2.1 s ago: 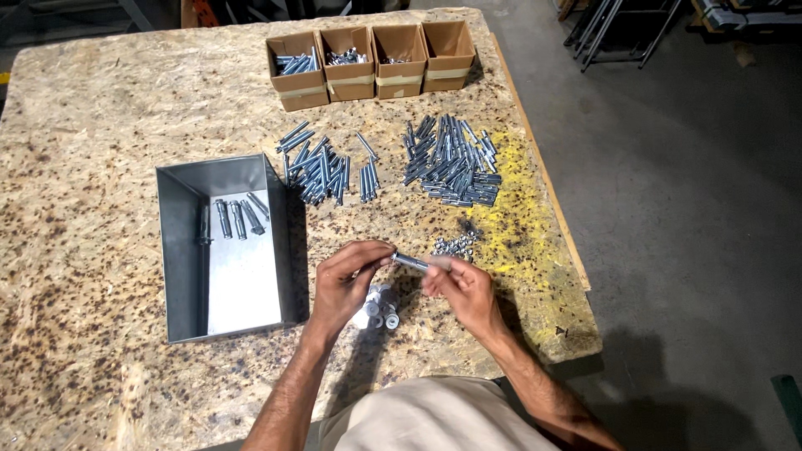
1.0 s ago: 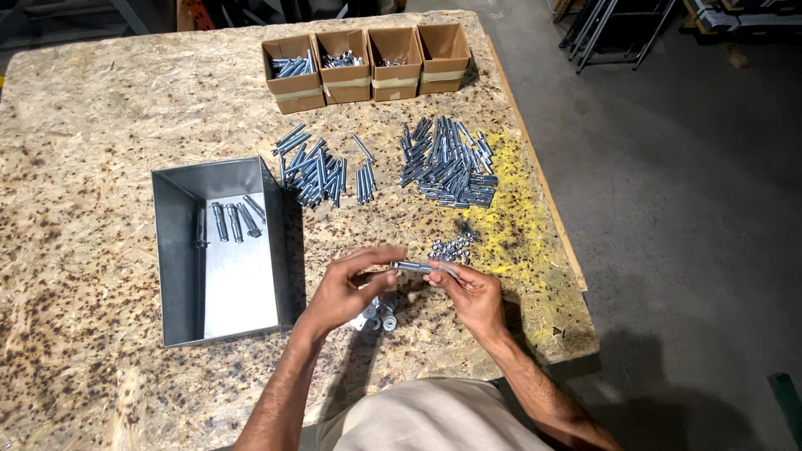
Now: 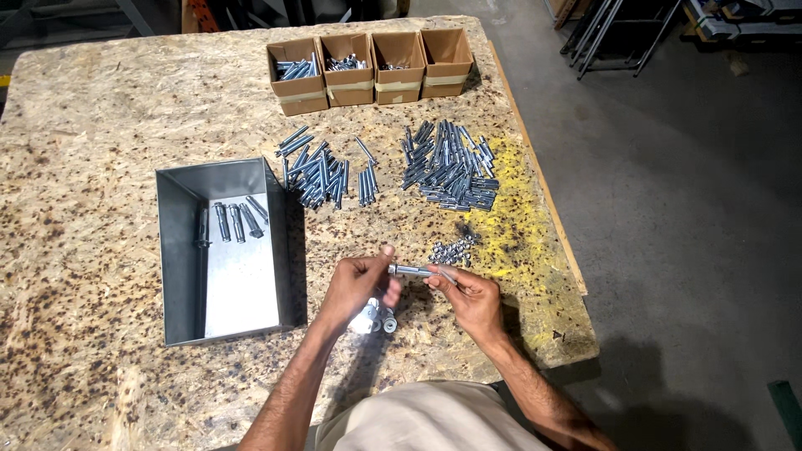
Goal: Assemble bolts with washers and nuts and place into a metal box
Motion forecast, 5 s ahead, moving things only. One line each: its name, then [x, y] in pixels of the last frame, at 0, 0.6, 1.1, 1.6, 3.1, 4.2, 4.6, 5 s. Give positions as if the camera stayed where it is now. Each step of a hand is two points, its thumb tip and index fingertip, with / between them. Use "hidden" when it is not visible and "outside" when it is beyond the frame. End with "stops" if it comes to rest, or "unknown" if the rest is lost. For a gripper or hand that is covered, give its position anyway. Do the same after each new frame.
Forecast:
assembled sleeve bolt with washer and nut: [411, 271] [414, 268] [417, 270] [420, 269] [344, 249] [262, 246] [273, 222] [273, 222]
left hand: [393, 250]/[395, 287] [376, 276]/[376, 292] [392, 273]/[395, 260] [390, 282]/[392, 259] [338, 282]/[336, 263] [264, 267]/[254, 266] [270, 297]/[287, 301] [264, 339]/[271, 323]
right hand: [434, 280]/[434, 268] [436, 278]/[437, 264] [434, 279]/[437, 263] [434, 275]/[441, 260] [393, 275]/[398, 240] [413, 286]/[414, 257] [419, 284]/[417, 263] [411, 295]/[406, 278]

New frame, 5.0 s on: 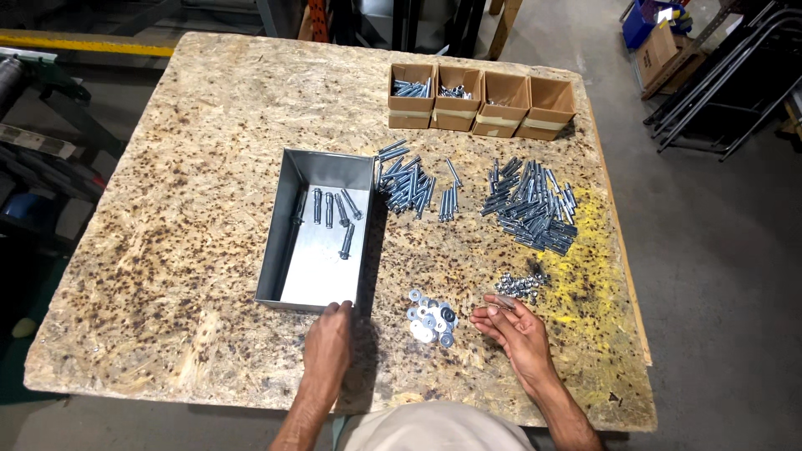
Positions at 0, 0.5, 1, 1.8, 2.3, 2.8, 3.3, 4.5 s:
open metal box: [317, 231] [335, 224] [341, 215] stops
slotted metal sleeve: hidden hidden hidden hidden hidden [530, 207] [506, 242] [506, 286]
left hand: [334, 319]/[343, 306] [377, 294]/[383, 292] [389, 289]/[399, 267] [444, 328]/[451, 325] [448, 320]/[449, 318] [443, 319]/[450, 315] [470, 296]/[470, 298] [429, 220]/[436, 217]
right hand: [489, 312]/[485, 296] [492, 314]/[487, 298] [503, 319]/[497, 308] [536, 266]/[533, 259] [534, 206]/[536, 193] [522, 219]/[523, 208] [516, 259]/[517, 250] [510, 287]/[505, 279]

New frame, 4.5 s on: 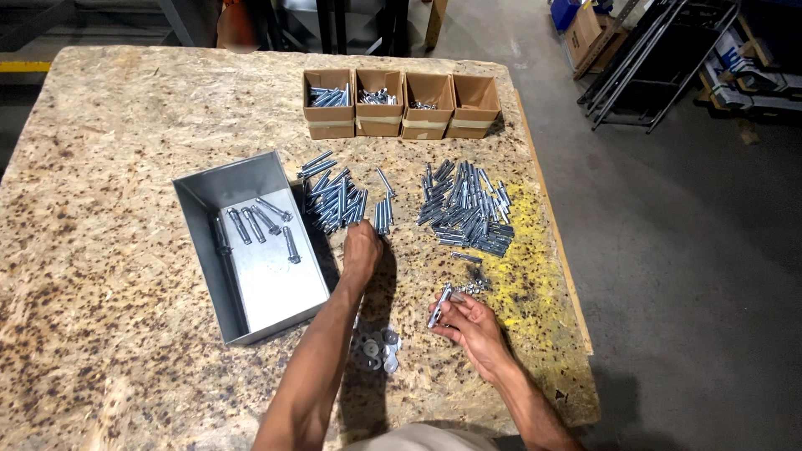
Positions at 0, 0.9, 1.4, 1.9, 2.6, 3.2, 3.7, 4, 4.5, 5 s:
slotted metal sleeve: [440, 306] [457, 299] [451, 297] [425, 320] [416, 315] [398, 309] [396, 315] [402, 316] [411, 323] [397, 320]
threaded steel bolt: [361, 223] [371, 235] [415, 321] [415, 329] [412, 323] [396, 315] [394, 321] [400, 323] [407, 328] [394, 326]
left hand: [363, 236]/[371, 233] [368, 246]/[365, 249] [400, 342]/[404, 339] [406, 343]/[410, 332] [413, 342]/[404, 320] [389, 338]/[392, 325] [390, 344]/[392, 330] [394, 345]/[397, 332] [397, 346]/[398, 332] [385, 342]/[390, 330]
right hand: [444, 308]/[439, 298] [460, 305]/[458, 288] [454, 303]/[456, 282] [426, 326]/[429, 305] [415, 331]/[423, 315] [488, 298]/[480, 290] [503, 295]/[497, 291] [470, 318]/[472, 303] [463, 313]/[459, 298] [475, 327]/[471, 318]

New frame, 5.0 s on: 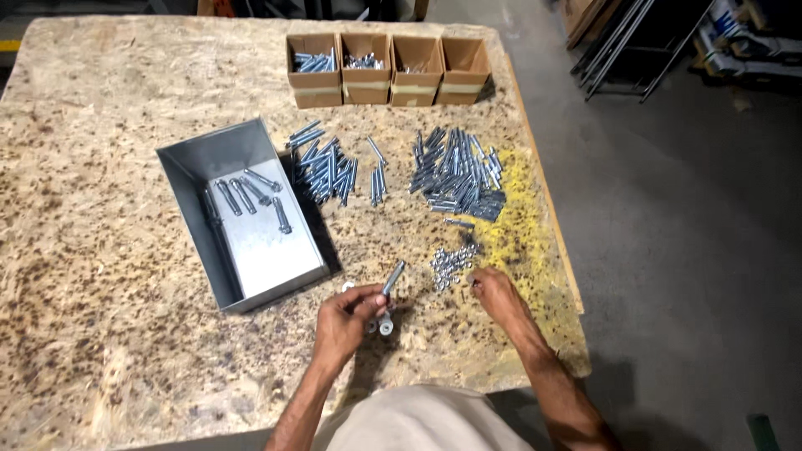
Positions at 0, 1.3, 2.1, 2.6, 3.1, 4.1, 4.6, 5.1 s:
slotted metal sleeve: [392, 279] [396, 275] [395, 281] [398, 283] [408, 282] [420, 280] stops
threaded steel bolt: [390, 284] [393, 279] [393, 284] [395, 286] [405, 284] [416, 281] stops
flat steel washer: hidden [409, 259] [402, 267] [407, 273] [420, 273] [436, 274] stops
small hex nut: hidden hidden [484, 249] [448, 263] [428, 269] [441, 272] stops
left hand: [381, 300]/[385, 289] [385, 295]/[387, 283] [387, 298]/[389, 283] [386, 299]/[388, 288] [392, 298]/[393, 285] [397, 295]/[398, 283] stops
right hand: [470, 289]/[465, 280] [413, 269]/[412, 258] [486, 251]/[492, 238] [456, 270]/[451, 253] [440, 271]/[431, 260] [442, 288]/[437, 269] [461, 270]/[443, 265] [451, 282]/[443, 268]

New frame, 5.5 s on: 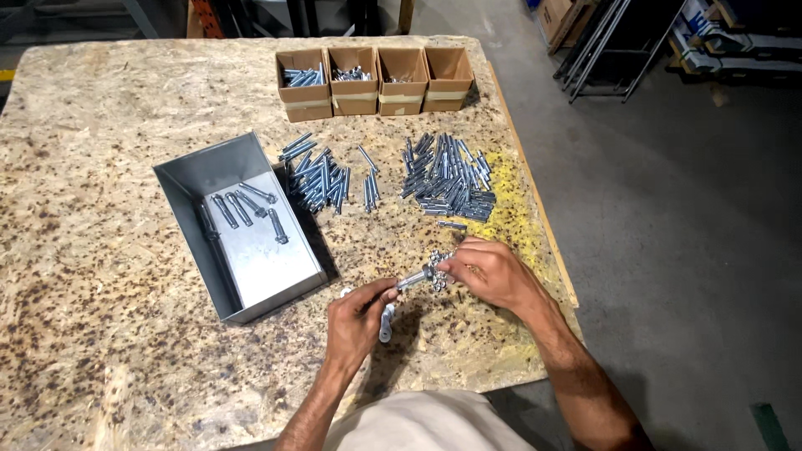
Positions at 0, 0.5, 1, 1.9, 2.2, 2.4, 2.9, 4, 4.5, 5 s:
slotted metal sleeve: [412, 279] [415, 273] [416, 279] [421, 268] [423, 268] [426, 269] [421, 272] [292, 265] [247, 239] [251, 242]
threaded steel bolt: [409, 282] [411, 275] [412, 281] [418, 271] [419, 270] [422, 271] [417, 274] [292, 265] [247, 242] [251, 245]
flat steel washer: [427, 273] [431, 266] [433, 270] [441, 258] [443, 259] [444, 260] [439, 263] hidden [246, 233] [249, 232]
small hex nut: [432, 271] [435, 263] [437, 268] [445, 257] [447, 257] [447, 258] [443, 260] hidden [244, 229] [248, 228]
left hand: [392, 295]/[393, 282] [391, 294]/[396, 278] [394, 297]/[401, 286] [391, 294]/[397, 286] [392, 294]/[401, 283] [406, 297]/[404, 278] [404, 293]/[405, 276] [296, 262]/[310, 263] [245, 247]/[234, 250] [273, 226]/[266, 230]
right hand: [440, 276]/[444, 276] [439, 270]/[437, 260] [444, 275]/[432, 262] [449, 258]/[444, 251] [449, 260]/[443, 252] [448, 262]/[441, 250] [446, 264]/[441, 252] [537, 244]/[488, 233] [558, 257]/[513, 240] [565, 271]/[525, 256]

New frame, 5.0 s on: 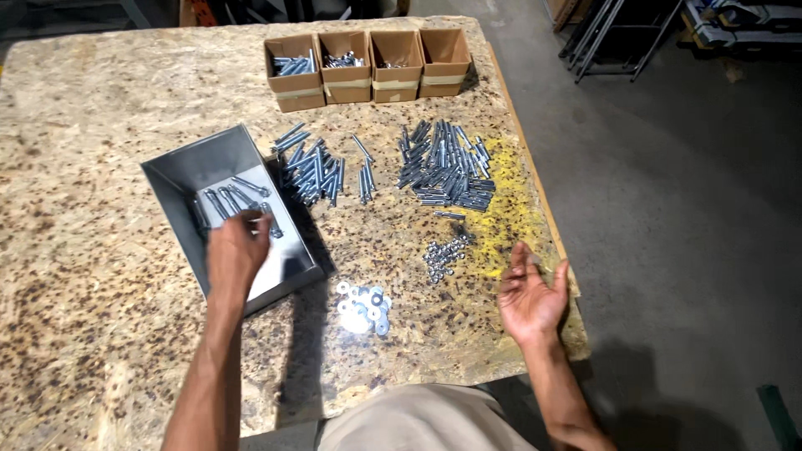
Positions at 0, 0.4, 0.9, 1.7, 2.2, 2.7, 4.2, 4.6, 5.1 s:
slotted metal sleeve: [450, 215] [450, 215] [448, 216] [421, 284] [385, 300] [412, 293] [477, 272] [486, 268] [433, 257]
threaded steel bolt: hidden hidden hidden hidden hidden hidden [365, 190] [360, 191] [396, 262]
left hand: [269, 221]/[263, 225] [441, 317]/[448, 316] [433, 319]/[437, 318] [403, 300]/[401, 287] [377, 309]/[377, 293] [404, 305]/[401, 284] [376, 200]/[361, 190] [354, 208]/[351, 210] [365, 277]/[379, 269]
right hand: [570, 263]/[528, 247] [479, 235]/[480, 226] [454, 225]/[453, 215] [431, 290]/[430, 278] [435, 273]/[419, 275] [430, 297]/[426, 274] [488, 283]/[485, 267] [483, 274]/[479, 262] [456, 260]/[451, 248]

